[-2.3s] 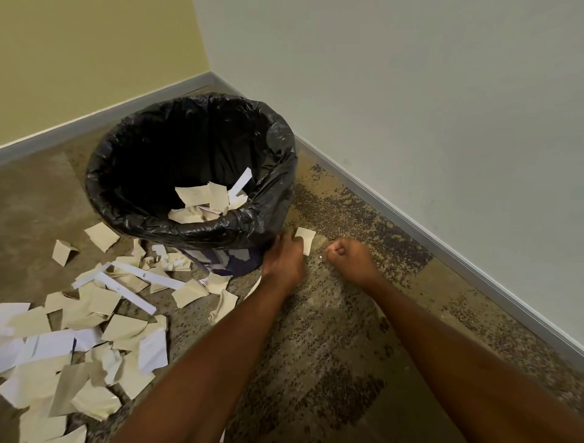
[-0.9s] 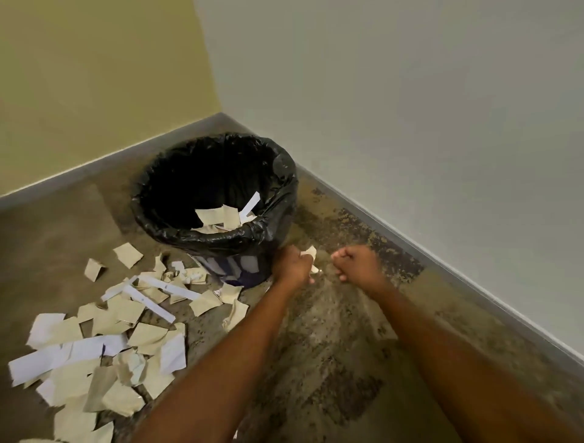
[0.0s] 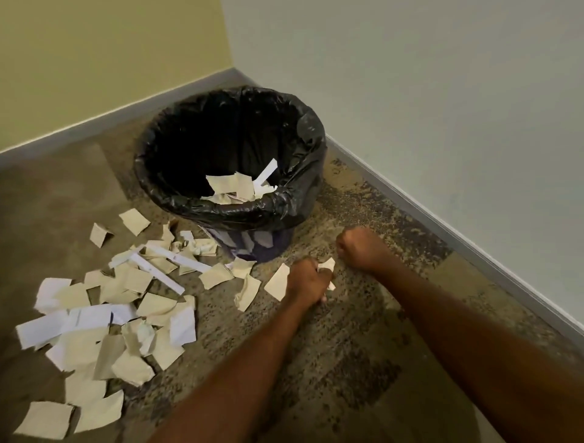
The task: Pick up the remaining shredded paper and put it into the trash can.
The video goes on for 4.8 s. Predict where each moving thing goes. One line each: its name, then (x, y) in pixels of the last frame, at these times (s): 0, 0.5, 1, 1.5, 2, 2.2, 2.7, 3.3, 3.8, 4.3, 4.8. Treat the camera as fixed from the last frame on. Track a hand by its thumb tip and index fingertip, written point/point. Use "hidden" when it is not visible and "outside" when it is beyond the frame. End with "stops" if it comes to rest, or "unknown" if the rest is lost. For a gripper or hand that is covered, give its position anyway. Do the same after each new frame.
small beige paper scraps: (327, 268) (326, 265) (370, 202) (283, 103) hidden hidden hidden hidden hidden hidden hidden
bunch of paper scraps with a long white strip: (246, 288) (246, 288) (246, 288) (246, 288) (246, 288) (246, 288) (246, 288) (277, 284) (269, 292) (241, 295) (199, 298)
left hand: (325, 268)/(321, 279) (324, 267)/(322, 275) (367, 215)/(369, 215) (275, 93)/(270, 123) (207, 127)/(210, 110) (200, 121)/(206, 114) (221, 294)/(226, 294) (229, 399)/(231, 384) (186, 318)/(171, 301) (191, 321)/(185, 325) (179, 322)/(176, 306)
right hand: (345, 246)/(350, 254) (345, 248)/(346, 253) (381, 195)/(376, 203) (292, 109)/(291, 120) (270, 142)/(257, 148) (271, 140)/(261, 139) (199, 268)/(201, 261) (276, 310)/(279, 274) (268, 311)/(269, 297) (233, 322)/(234, 300) (215, 300)/(212, 278)

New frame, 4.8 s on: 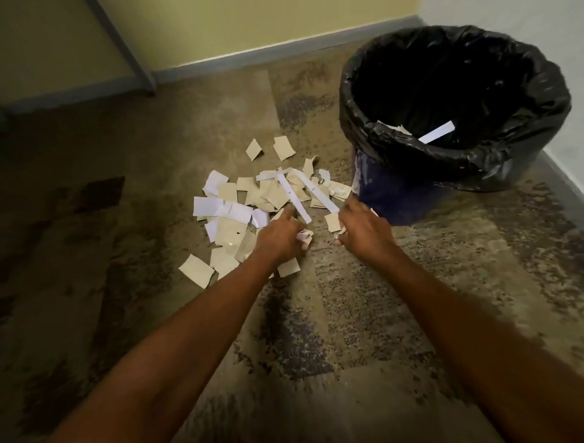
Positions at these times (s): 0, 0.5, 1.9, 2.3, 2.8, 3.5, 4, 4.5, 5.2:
bunch of paper scraps with a long white strip: (319, 233) (321, 229) (462, 29) (429, 133) hidden hidden hidden hidden hidden
bunch of beige paper scraps: (228, 256) (228, 256) hidden hidden hidden (261, 263) (262, 263) (244, 269) (235, 260)
left hand: (302, 245)/(302, 231) (309, 248)/(304, 226) (453, 15)/(450, 21) (464, 48)/(461, 76) (374, 69)/(373, 79) (268, 294)/(259, 252) (255, 281)/(260, 277) (219, 279)/(218, 277) (216, 262)/(202, 270)
right hand: (339, 240)/(343, 220) (335, 231)/(336, 209) (472, 17)/(486, 29) (460, 86)/(471, 58) (396, 78)/(379, 67) (324, 306)/(307, 282) (276, 300)/(269, 237) (275, 291)/(272, 269) (258, 270)/(248, 233)

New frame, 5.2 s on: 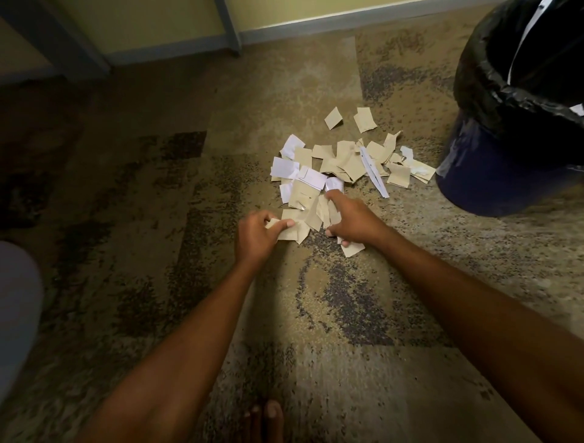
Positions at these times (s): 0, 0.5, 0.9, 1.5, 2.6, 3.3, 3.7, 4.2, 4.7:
bunch of beige paper scraps: (306, 224) (303, 223) (306, 226) (324, 203) outside hidden hidden hidden hidden
left hand: (292, 221)/(278, 226) (301, 241)/(279, 225) (307, 245)/(286, 226) (328, 218)/(305, 210) outside (413, 45)/(427, 65) (327, 224)/(330, 214) (300, 214)/(304, 212) (309, 205)/(308, 197)
right hand: (329, 236)/(325, 199) (330, 242)/(312, 206) (326, 243)/(318, 215) (337, 216)/(344, 200) outside (502, 32)/(493, 30) (367, 207)/(359, 209) (331, 238)/(337, 220) (343, 225)/(338, 224)

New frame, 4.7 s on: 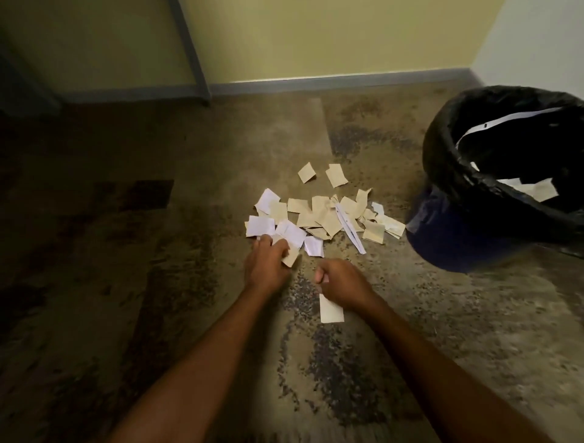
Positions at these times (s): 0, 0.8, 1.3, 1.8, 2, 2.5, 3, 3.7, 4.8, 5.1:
bunch of beige and white paper scraps: (306, 227) (305, 223) (309, 227) (310, 233) (312, 232) (313, 242) (371, 146) (552, 102) hidden hidden
left hand: (288, 262)/(287, 253) (287, 227)/(276, 232) (295, 231)/(288, 235) (298, 229)/(294, 227) (303, 231)/(299, 232) (296, 239)/(302, 242) (351, 136)/(363, 143) (542, 95)/(540, 108) (359, 230)/(338, 209) (358, 256)/(330, 210)
right hand: (324, 284)/(320, 284) (321, 312)/(327, 282) (330, 285)/(333, 275) (307, 254)/(314, 227) (327, 241)/(320, 225) (310, 249)/(310, 232) (375, 147)/(378, 125) (582, 103)/(577, 102) (360, 191)/(358, 180) (361, 242)/(367, 207)

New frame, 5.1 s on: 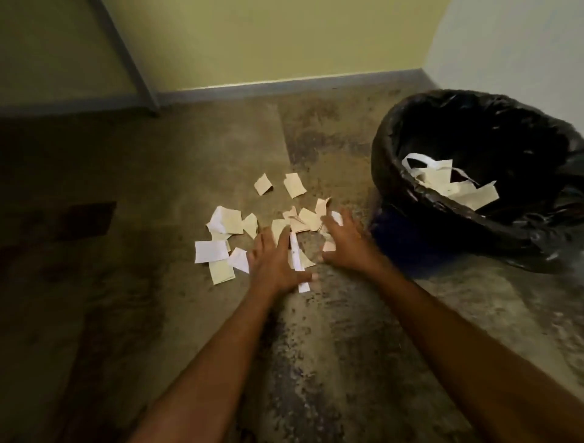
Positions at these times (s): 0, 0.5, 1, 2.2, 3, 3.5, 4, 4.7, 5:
bunch of paper scraps with a folded white strip: (306, 242) (301, 242) (302, 247) (304, 284) (356, 157) (529, 138) (483, 196) hidden hidden
left hand: (317, 272)/(286, 225) (310, 250)/(286, 225) (298, 251)/(291, 241) (292, 287)/(299, 273) (318, 166)/(330, 127) (484, 126)/(487, 100) (459, 122)/(470, 108) (309, 312)/(290, 292) (287, 302)/(287, 292)
right hand: (320, 257)/(324, 219) (318, 261)/(315, 212) (307, 245)/(310, 207) (305, 282)/(301, 277) (334, 149)/(334, 132) (519, 126)/(510, 118) (505, 116)/(503, 117) (317, 282)/(316, 286) (323, 312)/(315, 287)

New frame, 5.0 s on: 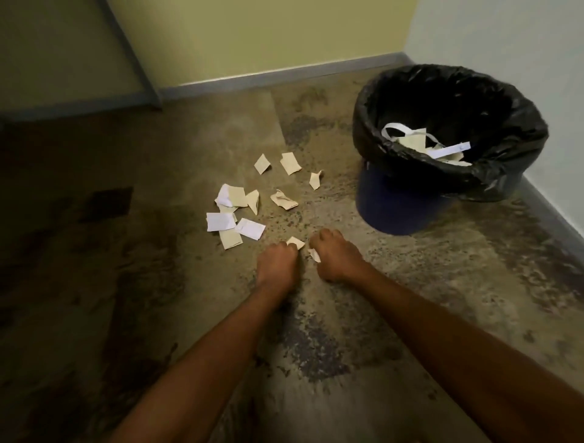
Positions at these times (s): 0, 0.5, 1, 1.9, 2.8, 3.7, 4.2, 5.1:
bunch of white and beige paper squares: (232, 215) (239, 209) (240, 212) (256, 215) (266, 213) (287, 281) (293, 213) (450, 91)
left hand: (290, 258)/(290, 251) (245, 219)/(239, 227) (238, 210)/(211, 193) (247, 194)/(234, 181) (248, 203)/(242, 199) (268, 259)/(259, 265) (265, 200)/(276, 200) (422, 64)/(411, 81)
right hand: (321, 265)/(313, 246) (298, 216)/(298, 212) (286, 180)/(314, 162) (268, 167)/(269, 157) (270, 183)/(270, 184) (299, 262)/(304, 259) (310, 183)/(319, 188) (500, 51)/(490, 71)

